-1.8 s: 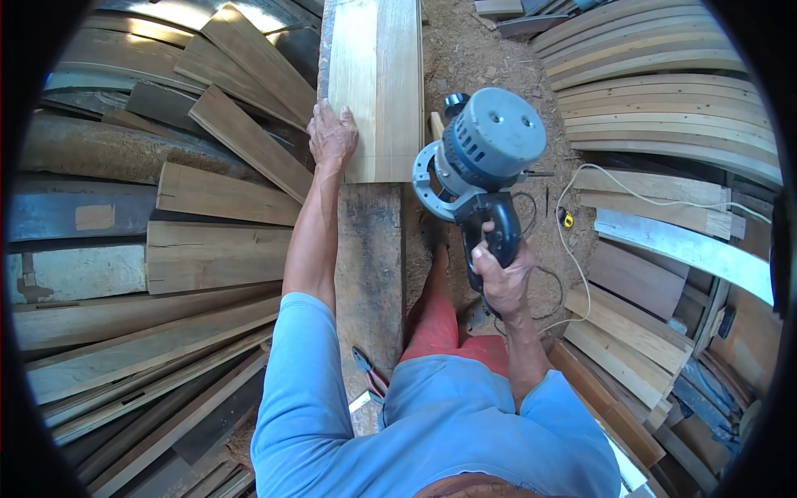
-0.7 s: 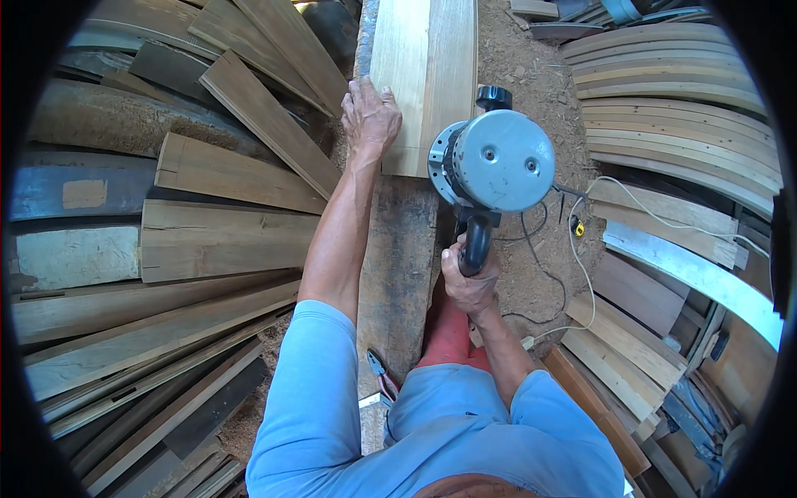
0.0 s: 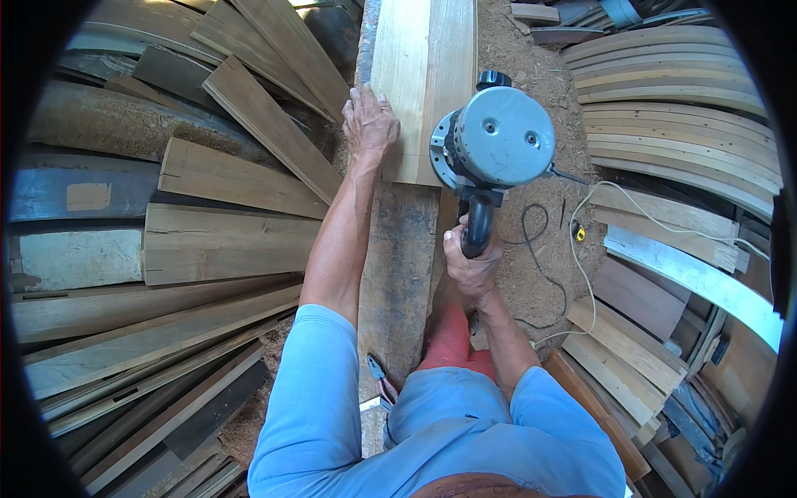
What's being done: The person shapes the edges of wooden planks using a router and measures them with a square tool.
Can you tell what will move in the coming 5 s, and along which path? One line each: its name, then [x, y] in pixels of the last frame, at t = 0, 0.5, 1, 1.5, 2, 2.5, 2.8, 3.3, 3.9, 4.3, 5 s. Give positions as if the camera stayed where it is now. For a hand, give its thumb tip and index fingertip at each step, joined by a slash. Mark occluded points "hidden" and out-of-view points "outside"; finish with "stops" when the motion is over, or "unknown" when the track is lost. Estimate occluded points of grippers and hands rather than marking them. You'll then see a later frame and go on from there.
blue-grey electric router: [491, 147] [491, 129] [492, 112] [492, 94] [491, 77] [493, 60] [493, 50] [492, 36] [490, 19] [491, 11] outside
wide pale wooden plank: [421, 77] [421, 73] [421, 68] [420, 65] [417, 60] stops
right hand: [450, 233]/[462, 223] [451, 218]/[463, 207] [453, 201]/[465, 195] [455, 182]/[467, 172] [458, 165]/[469, 153] [459, 146]/[469, 133] [460, 134]/[470, 121] [462, 112]/[473, 100] [463, 91]/[473, 79] [465, 79]/[474, 66] [469, 58]/[476, 48]

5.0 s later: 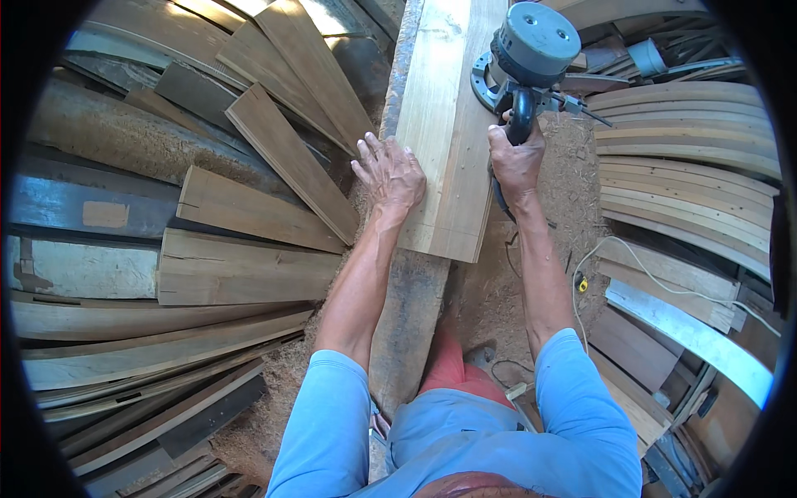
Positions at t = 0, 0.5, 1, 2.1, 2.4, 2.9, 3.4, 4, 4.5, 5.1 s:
blue-grey electric router: [527, 61] [527, 47] [529, 36] [529, 16] [529, 12] [527, 3] outside outside outside outside
wide pale wooden plank: [443, 116] [449, 118] [458, 115] [460, 104] [459, 102] [458, 98] stops
left hand: [406, 152]/[384, 137] [414, 115]/[392, 103] [419, 97]/[399, 90] [423, 82]/[399, 76] [423, 79]/[401, 73] [421, 82]/[399, 76] stops
right hand: [494, 127]/[503, 117] [498, 111]/[507, 103] [504, 95]/[511, 87] [508, 69]/[514, 61] [507, 63]/[513, 56] [504, 53]/[511, 47] [505, 41]/[512, 35] [505, 26]/[512, 21] [505, 13]/[511, 9] [505, 3]/outside

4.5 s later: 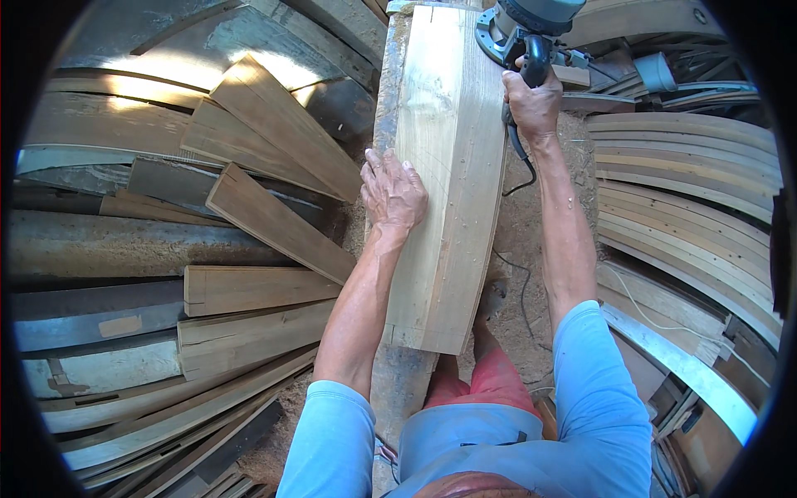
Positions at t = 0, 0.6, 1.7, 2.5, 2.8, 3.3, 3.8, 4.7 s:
blue-grey electric router: [530, 25] [528, 13] [578, 247] [528, 360] [495, 357] [482, 357] [496, 321] [488, 323]
wide pale wooden plank: [448, 176] [448, 173] [436, 183] [437, 210] [435, 222] [440, 225] [443, 222] [434, 217]
left hand: [406, 166]/[382, 152] [405, 168]/[382, 154] [402, 155]/[375, 138] [400, 244]/[364, 218] [401, 242]/[367, 218] [398, 239]/[377, 219] stops
right hand: [507, 71]/[515, 64] [508, 53]/[515, 45] [575, 284]/[578, 269] [499, 417]/[509, 402] [458, 418]/[469, 405] [437, 404]/[446, 399] [449, 374]/[460, 367] [442, 380]/[454, 375]

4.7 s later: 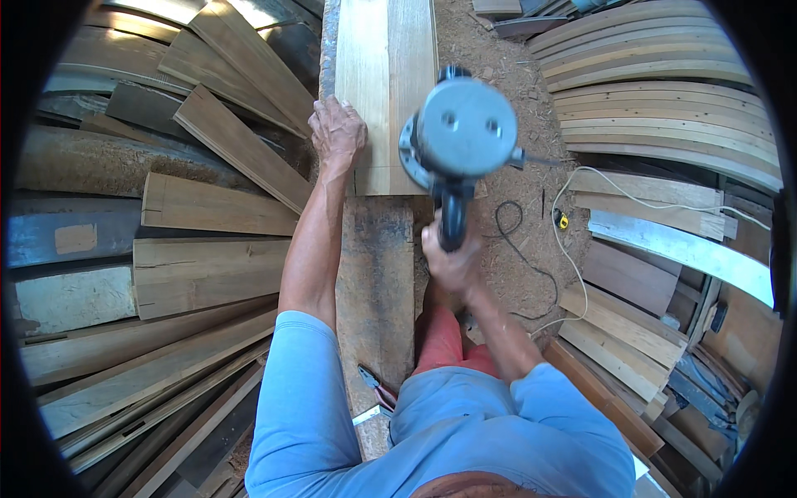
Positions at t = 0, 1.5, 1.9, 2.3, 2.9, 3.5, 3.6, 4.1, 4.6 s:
blue-grey electric router: [457, 138] [451, 7] outside outside outside [510, 40] [511, 69] [517, 129] [529, 131]
wide pale wooden plank: [385, 85] [387, 57] [389, 57] [391, 53] [390, 47] [380, 51] [379, 52] [380, 57] [383, 64]
left hand: [347, 104]/[331, 99] [353, 43]/[329, 39] [356, 30]/[331, 29] [356, 22]/[333, 22] [353, 26]/[331, 28] [344, 26]/[322, 28] [345, 25]/[322, 26] [362, 34]/[339, 21] [354, 127]/[323, 109]
right hand: [426, 233]/[439, 223] [429, 77]/[437, 65] [427, 29]/[434, 21] outside outside [511, 39]/[512, 45] [512, 69]/[513, 76] [522, 162]/[524, 154] [525, 223]/[530, 201]

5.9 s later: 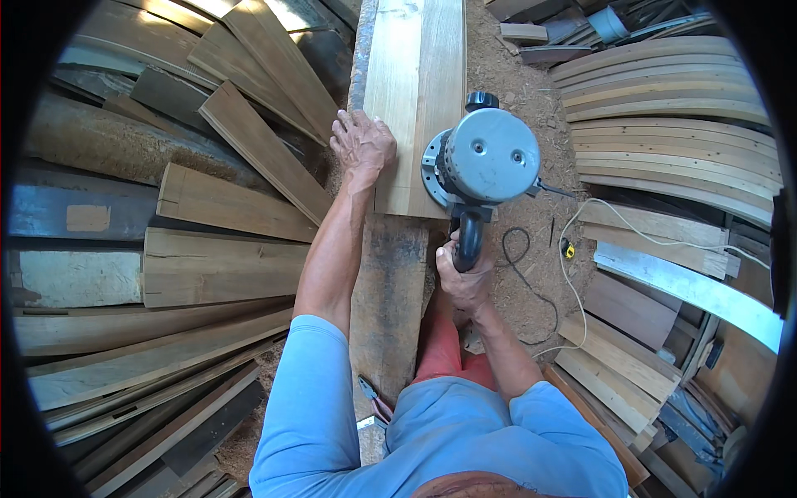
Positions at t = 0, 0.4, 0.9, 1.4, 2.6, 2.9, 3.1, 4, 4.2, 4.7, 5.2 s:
blue-grey electric router: [482, 166] [484, 93] [481, 23] outside outside outside [535, 55] [533, 141] [531, 149] stops
wide pale wooden plank: [412, 95] [410, 92] [415, 88] [422, 90] [418, 75] [412, 75] [402, 74] [357, 70] [361, 80] [405, 72] [404, 79]
left hand: [377, 121]/[353, 113] [377, 97]/[354, 90] [383, 64]/[359, 60] [392, 36]/[368, 34] [383, 39]/[361, 40] [380, 41]/[356, 39] [374, 40]/[348, 36] [348, 31]/[337, 42] [352, 30]/[341, 39] [380, 55]/[357, 49] [401, 89]/[388, 73]
right hand: [441, 252]/[453, 239] [448, 192]/[459, 179] [454, 120]/[465, 109] [458, 62]/[467, 53] outside [528, 15]/[530, 21] [536, 70]/[537, 74] [536, 176]/[531, 177] [526, 192]/[525, 196] [430, 159]/[440, 163] [394, 181]/[427, 165]

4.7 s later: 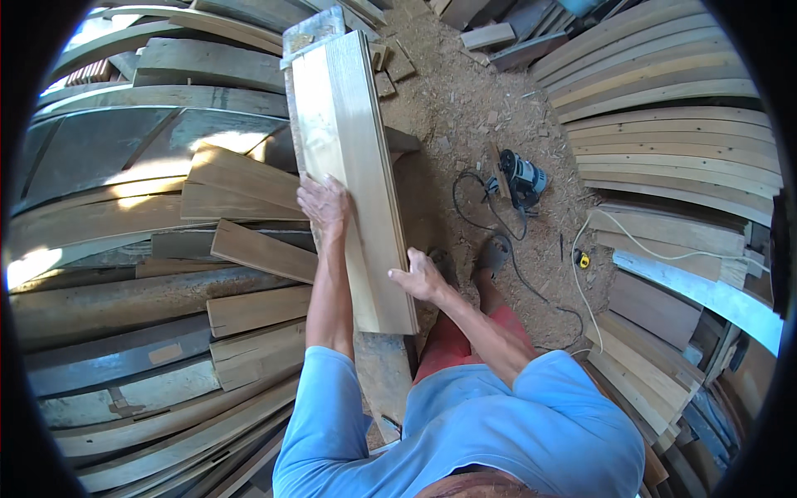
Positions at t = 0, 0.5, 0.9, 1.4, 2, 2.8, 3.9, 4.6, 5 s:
wide pale wooden plank: [352, 184] [344, 223] [340, 220] [340, 217] [336, 229] stops
metal try square: [391, 446] [391, 446] [391, 446] [391, 446] [391, 446] [391, 446] [382, 448] [363, 426] [284, 358]
left hand: [325, 176]/[305, 174] [336, 250]/[327, 222] [329, 251]/[316, 227] [341, 305]/[346, 283] [369, 357]/[354, 329] [375, 365]/[348, 344] [400, 421]/[396, 429] [385, 419]/[392, 421] [342, 389]/[331, 381]
right hand: [388, 276]/[405, 263] [352, 324]/[376, 301] [340, 320]/[371, 293] [346, 308]/[370, 289] [382, 304]/[390, 302] [390, 313]/[400, 299] [430, 321]/[434, 305] [425, 326]/[436, 310] [320, 382]/[327, 367]

